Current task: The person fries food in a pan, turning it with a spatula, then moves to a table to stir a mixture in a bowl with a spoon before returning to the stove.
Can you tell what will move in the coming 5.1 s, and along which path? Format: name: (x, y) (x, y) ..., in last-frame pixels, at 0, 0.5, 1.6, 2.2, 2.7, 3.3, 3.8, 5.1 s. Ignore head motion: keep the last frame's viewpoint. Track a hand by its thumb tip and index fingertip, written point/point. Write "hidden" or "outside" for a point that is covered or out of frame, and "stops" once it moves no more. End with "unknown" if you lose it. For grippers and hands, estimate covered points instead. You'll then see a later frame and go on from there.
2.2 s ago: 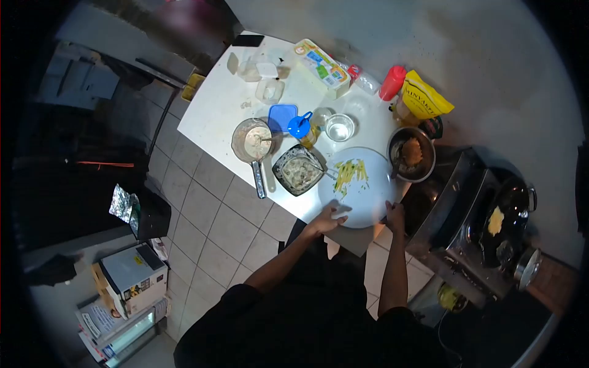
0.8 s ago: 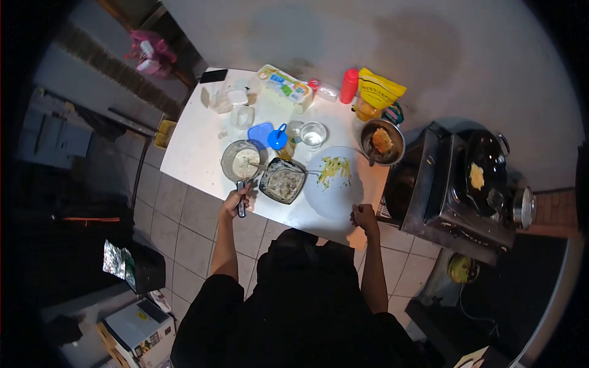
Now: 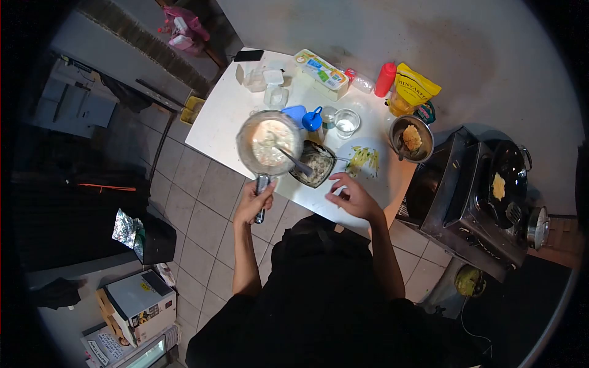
steel saucepan of batter with black handle: (270, 144) (368, 156) (502, 251) (492, 308) (453, 357) outside outside outside
metal spoon: (288, 155) (386, 163) (501, 263) (486, 318) (445, 366) outside outside outside
left hand: (274, 178)/(268, 189) (355, 194)/(341, 199) (489, 272)/(482, 270) (477, 312)/(473, 306) (439, 352)/(439, 344) outside outside outside
right hand: (329, 193)/(331, 183) (404, 185)/(397, 188) (504, 292)/(507, 286) (477, 339)/(489, 333) outside outside outside outside

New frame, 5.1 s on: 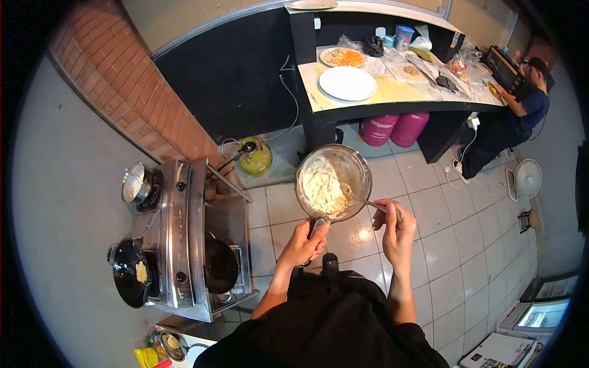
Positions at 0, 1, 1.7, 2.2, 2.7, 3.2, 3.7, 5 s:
steel saucepan of batter with black handle: (333, 183) (351, 179) (357, 182) (357, 182) (357, 184) (349, 182) (348, 184) (351, 189)
metal spoon: (363, 200) (369, 195) (378, 194) (389, 193) (385, 194) (362, 208) (360, 214) (377, 187)
left hand: (327, 224)/(327, 230) (341, 216)/(340, 226) (347, 219)/(341, 231) (346, 219)/(343, 230) (347, 218)/(338, 232) (340, 216)/(333, 230) (339, 218)/(333, 231) (340, 224)/(330, 238)
right hand: (388, 202)/(377, 202) (389, 208)/(385, 201) (402, 208)/(396, 201) (411, 207)/(405, 202) (406, 195)/(392, 193) (378, 221)/(373, 215) (378, 232)/(375, 221) (393, 211)/(389, 196)

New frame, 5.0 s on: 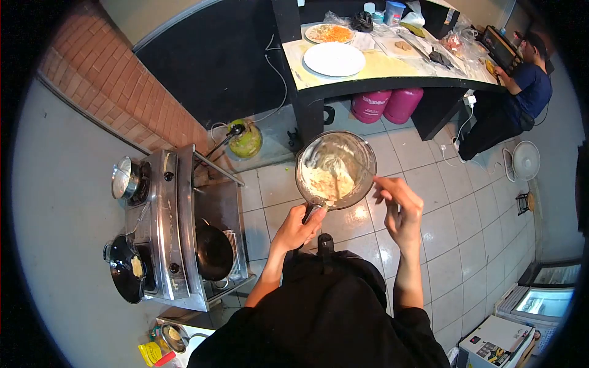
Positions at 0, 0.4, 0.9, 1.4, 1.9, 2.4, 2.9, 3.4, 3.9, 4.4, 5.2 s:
steel saucepan of batter with black handle: (336, 170) (337, 173) (339, 175) (351, 180) (349, 176) (349, 175) (349, 174) (353, 177) (365, 161) (372, 157) (365, 160)
metal spoon: (363, 167) (358, 181) (366, 191) (370, 203) (381, 195) (376, 197) (360, 191) (388, 189) (394, 173) (400, 176) (391, 177)
left hand: (324, 208)/(315, 222) (325, 212)/(315, 226) (328, 213)/(319, 226) (339, 217)/(329, 231) (339, 216)/(329, 231) unknown
right hand: (381, 194)/(375, 177) (380, 201)/(372, 187) (387, 212)/(383, 199) (397, 198)/(377, 203) (407, 199)/(392, 195) (390, 225)/(395, 213) (375, 219)/(377, 203) (405, 202)/(404, 198) (410, 181)/(407, 179) (410, 183)/(409, 179) (401, 193)/(402, 186)

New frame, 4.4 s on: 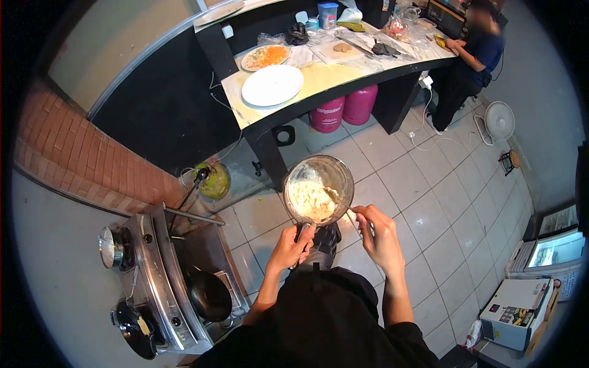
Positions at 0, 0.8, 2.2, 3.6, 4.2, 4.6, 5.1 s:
steel saucepan of batter with black handle: (318, 190) (311, 197) (314, 188) (341, 148) (331, 133) (324, 136) (325, 154)
metal spoon: (346, 210) (335, 214) (336, 216) (359, 159) (351, 131) (350, 136) (346, 160)
left hand: (313, 227)/(310, 238) (302, 230)/(306, 243) (308, 222)/(311, 236) (329, 175)/(329, 190) (320, 158)/(321, 175) (314, 163)/(316, 180) (315, 185)/(318, 200)
right hand: (358, 214)/(357, 210) (350, 227)/(349, 220) (361, 233)/(358, 226) (384, 150)/(369, 157) (370, 135)/(365, 137) (376, 140)/(370, 142) (369, 166)/(364, 167)

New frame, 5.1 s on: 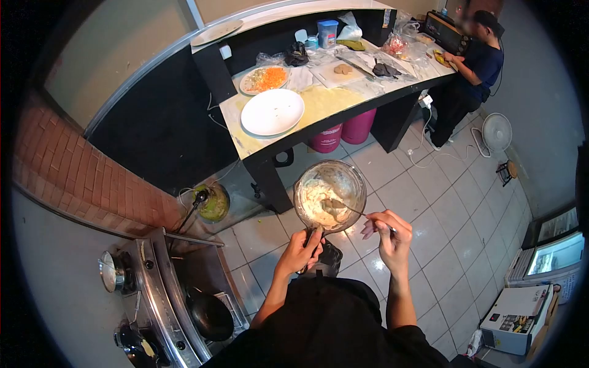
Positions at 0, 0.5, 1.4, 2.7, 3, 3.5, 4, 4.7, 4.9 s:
steel saucepan of batter with black handle: (329, 196) (343, 212) (331, 236) (231, 280) (214, 284) (219, 290) (241, 276) (295, 176) (300, 165)
metal spoon: (352, 210) (357, 236) (344, 263) (239, 304) (212, 303) (227, 311) (238, 303) (308, 173) (311, 161)
left hand: (320, 229)/(322, 242) (331, 245)/(331, 257) (320, 270)/(321, 280) (240, 310)/(249, 318) (222, 315)/(231, 321) (218, 316)/(226, 324) (234, 304)/(238, 312) (285, 206)/(288, 220) (292, 192)/(295, 207)
right hand: (375, 217)/(369, 216) (376, 246)/(373, 242) (366, 265)/(358, 266) (262, 304)/(259, 301) (227, 309)/(222, 306) (241, 311)/(238, 312) (248, 308)/(247, 303) (327, 185)/(322, 177) (327, 171)/(323, 163)

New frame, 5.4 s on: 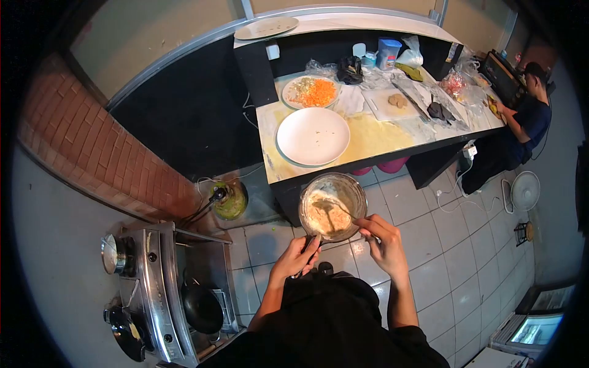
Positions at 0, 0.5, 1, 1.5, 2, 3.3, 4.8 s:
steel saucepan of batter with black handle: (332, 207) (302, 212) (243, 229) (233, 241) (240, 239) (283, 231) (325, 166)
metal spoon: (345, 211) (307, 219) (252, 239) (253, 268) (237, 242) (280, 237) (349, 170)
left hand: (319, 237)/(317, 250) (296, 250)/(293, 259) (249, 272)/(244, 278) (239, 281)/(234, 287) (238, 279)/(233, 283) (273, 270)/(266, 273) (320, 200)/(306, 213)
right hand: (361, 229)/(358, 220) (326, 234)/(321, 227) (273, 255)/(268, 249) (268, 262)/(261, 264) (254, 258)/(249, 251) (298, 261)/(294, 250) (365, 165)/(361, 173)

